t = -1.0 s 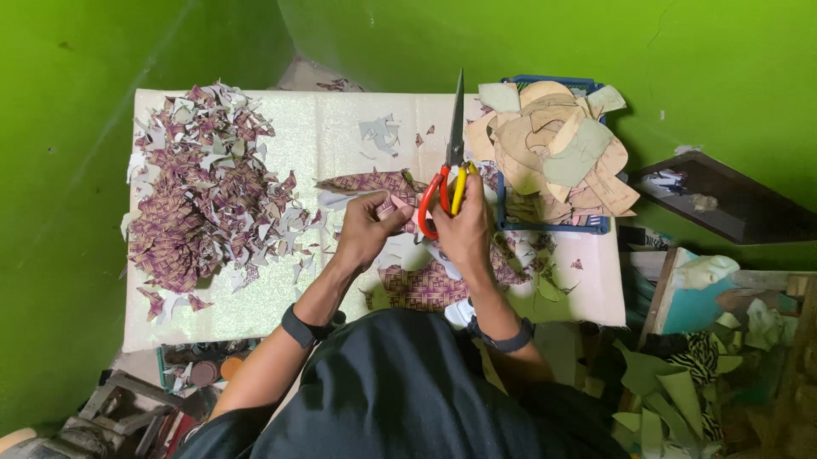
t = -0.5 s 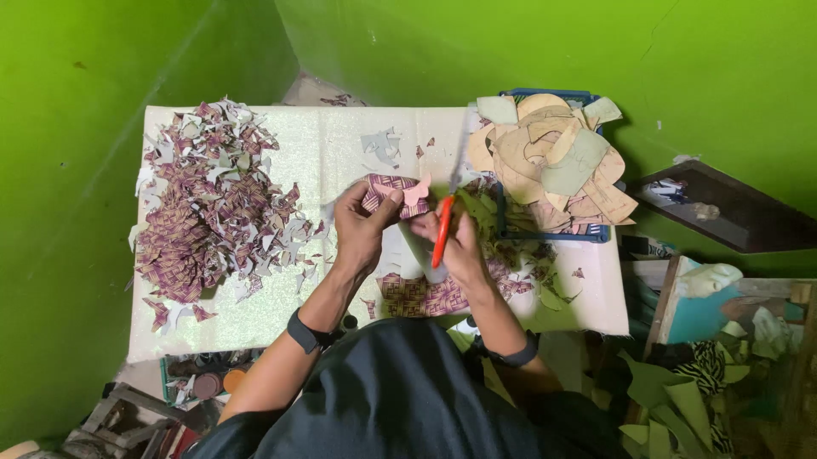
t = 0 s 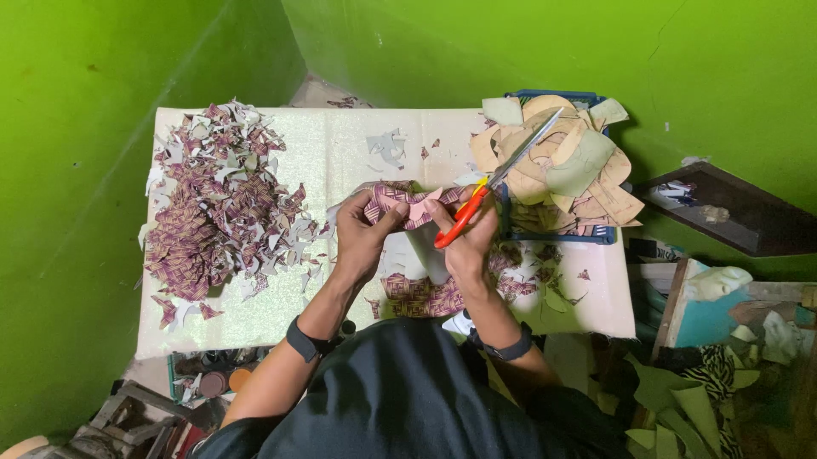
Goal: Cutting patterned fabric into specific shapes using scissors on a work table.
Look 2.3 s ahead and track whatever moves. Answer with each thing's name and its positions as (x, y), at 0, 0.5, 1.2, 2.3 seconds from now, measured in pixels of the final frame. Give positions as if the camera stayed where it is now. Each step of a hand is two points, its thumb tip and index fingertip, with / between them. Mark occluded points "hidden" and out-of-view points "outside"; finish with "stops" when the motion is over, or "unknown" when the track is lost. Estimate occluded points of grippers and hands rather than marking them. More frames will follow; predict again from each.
scissors with red and yellow handles: (489, 184) (483, 184) (491, 187) (448, 259)
purple patterned fabric strip: (406, 200) (403, 199) (403, 198) (395, 171)
small pink paper template: (416, 208) (415, 213) (411, 211) (372, 187)
left hand: (403, 207)/(403, 203) (402, 211)/(404, 209) (408, 215)/(409, 215) (353, 190)/(353, 168)
right hand: (430, 204)/(459, 198) (427, 206)/(455, 198) (439, 203)/(465, 200) (449, 279)/(428, 269)

